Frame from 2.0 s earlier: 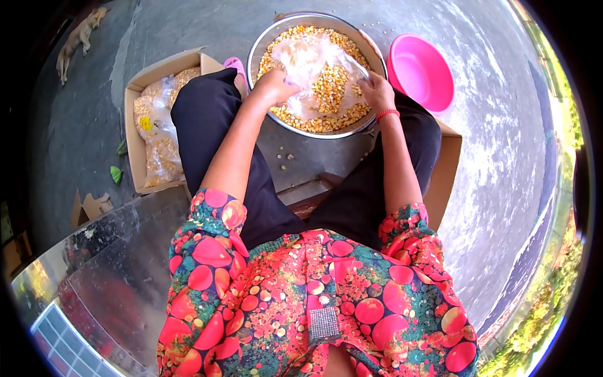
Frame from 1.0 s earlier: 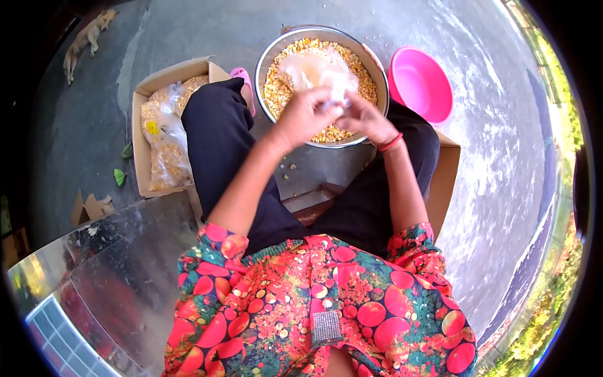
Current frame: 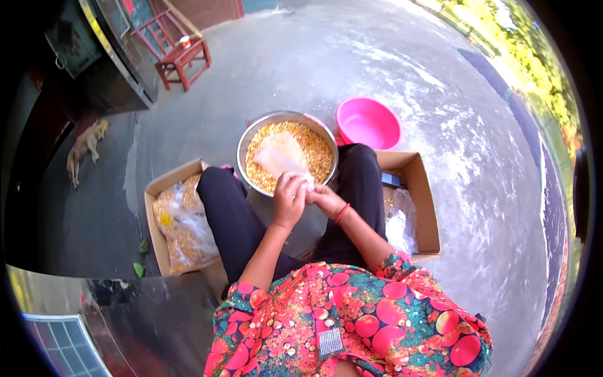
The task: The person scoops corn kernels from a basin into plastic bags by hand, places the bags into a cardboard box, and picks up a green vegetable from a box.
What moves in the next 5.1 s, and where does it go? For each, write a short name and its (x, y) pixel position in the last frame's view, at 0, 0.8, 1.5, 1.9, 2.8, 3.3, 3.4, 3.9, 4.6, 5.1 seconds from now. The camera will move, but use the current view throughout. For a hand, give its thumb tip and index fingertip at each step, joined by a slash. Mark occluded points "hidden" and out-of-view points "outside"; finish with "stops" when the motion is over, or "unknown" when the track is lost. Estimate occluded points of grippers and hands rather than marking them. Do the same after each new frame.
clear plastic bag with corn kernels: (284, 158) (292, 182) (297, 185) (301, 188) (291, 203) (286, 196) (286, 195) (285, 192) (282, 199) (285, 197)
left hand: (302, 186)/(304, 183) (290, 182)/(278, 171) (307, 191)/(307, 185) (314, 192)/(308, 170) (298, 190)/(285, 171) (294, 192)/(284, 175) (293, 193)/(284, 176) (293, 197)/(287, 183) (296, 194)/(293, 184) (297, 193)/(297, 185)
right hand: (305, 195)/(301, 195) (285, 233)/(282, 225) (301, 202)/(302, 175) (301, 182)/(294, 181) (293, 214)/(292, 203) (300, 193)/(305, 178) (294, 196)/(297, 185) (295, 192)/(295, 185) (291, 198)/(292, 193) (294, 199)/(297, 187)

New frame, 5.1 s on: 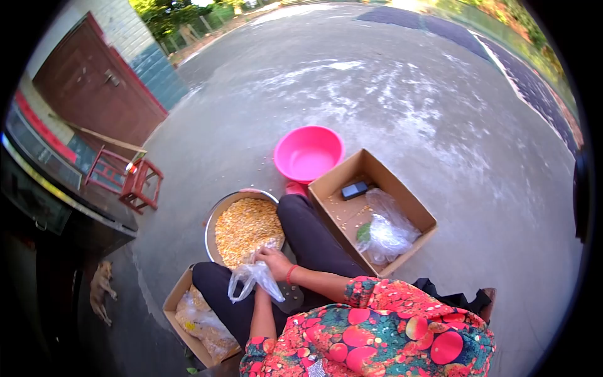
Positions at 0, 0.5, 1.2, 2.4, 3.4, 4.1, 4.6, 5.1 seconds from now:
clear plastic bag with corn kernels: (255, 271) (259, 265) (260, 266) (263, 267) (263, 267) (261, 266) (262, 266) (258, 253)
right hand: (258, 272)/(256, 261) (259, 270)/(255, 263) (263, 271)/(258, 262) (263, 270)/(259, 263) (263, 271)/(258, 263) (264, 272)/(260, 266) (262, 271)/(256, 263) (266, 250)/(258, 252)

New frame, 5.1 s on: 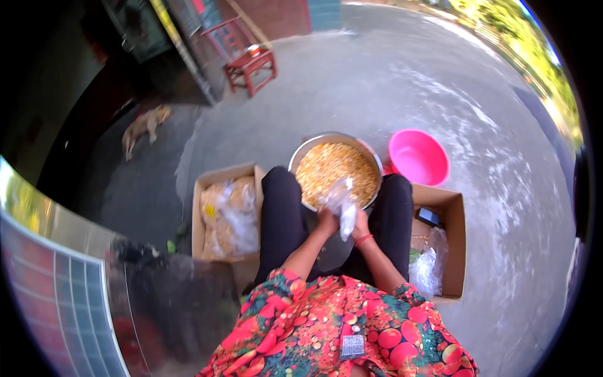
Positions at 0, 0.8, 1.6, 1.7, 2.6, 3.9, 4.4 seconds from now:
clear plastic bag with corn kernels: (340, 200) (348, 192) (353, 204) (355, 204) (327, 202) (319, 211) (316, 215)
left hand: (344, 213)/(342, 200) (350, 211)/(340, 200) (346, 209)/(341, 195) (346, 211)/(340, 195) (330, 190)/(339, 193) (309, 181)/(319, 188) (312, 176)/(323, 189)
right hand: (350, 204)/(342, 200) (363, 194)/(363, 193) (381, 190)/(375, 185) (381, 190)/(373, 187) (347, 209)/(344, 210) (342, 205)/(335, 205) (342, 202)/(321, 211)

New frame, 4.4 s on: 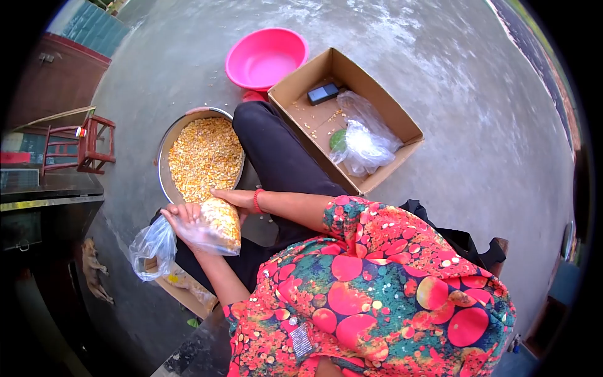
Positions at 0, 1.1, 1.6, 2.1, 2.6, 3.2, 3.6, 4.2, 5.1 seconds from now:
clear plastic bag with corn kernels: (204, 229) (205, 222) (217, 211) (214, 205) (211, 199) (221, 214) (218, 204) (215, 203) (233, 205)
left hand: (161, 213)/(177, 214) (163, 214)/(174, 203) (184, 200)/(198, 188) (181, 202)/(195, 189) (185, 198)/(189, 184) (177, 202)/(197, 184) (197, 192)/(196, 184) (180, 204)/(191, 182) (199, 198)/(214, 184)
right hand: (212, 190)/(211, 212) (217, 192)/(216, 210) (217, 188)/(214, 198) (225, 176)/(219, 187) (226, 160)/(217, 174) (220, 189)/(215, 202) (217, 180)/(208, 187) (221, 171)/(212, 182) (233, 189)/(233, 192)

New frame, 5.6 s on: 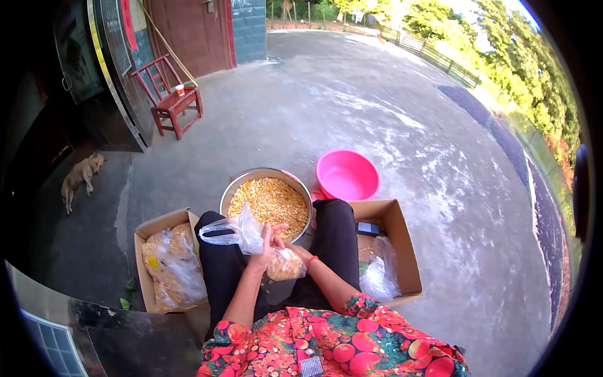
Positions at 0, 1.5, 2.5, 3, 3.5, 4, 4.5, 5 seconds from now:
clear plastic bag with corn kernels: (277, 258) (148, 280) (179, 263) (179, 270) (183, 276) (174, 279) (179, 279) (177, 270)
left hand: (267, 225)/(285, 228) (112, 252)/(125, 257) (187, 261)/(183, 257) (202, 282)/(200, 275) (207, 298)/(203, 293) (207, 298)/(204, 295) (196, 273)/(194, 272) (429, 222)/(445, 166)
right hand: (278, 246)/(271, 246) (277, 254)/(274, 255) (274, 266)/(272, 266) (275, 270)/(273, 270) (276, 274)/(275, 273) (279, 278)/(276, 275) (276, 280)/(273, 278) (277, 278)/(271, 275)

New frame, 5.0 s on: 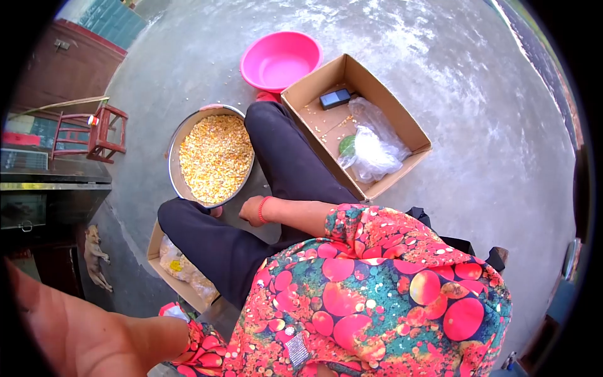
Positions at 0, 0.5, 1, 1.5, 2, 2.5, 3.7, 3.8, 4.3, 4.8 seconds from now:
bunch of empty clear plastic bags: (375, 146) (375, 146) (375, 146) (375, 146) (375, 146) (364, 146) (353, 131) stops
right hand: (254, 221)/(248, 220) (251, 220)/(247, 219) (251, 221)/(246, 219) (236, 216)/(231, 215) (338, 137)/(328, 123) (381, 136)/(385, 137) (358, 177)/(360, 173) (355, 173)/(358, 170) (353, 181)/(352, 175) (353, 178)/(351, 175)

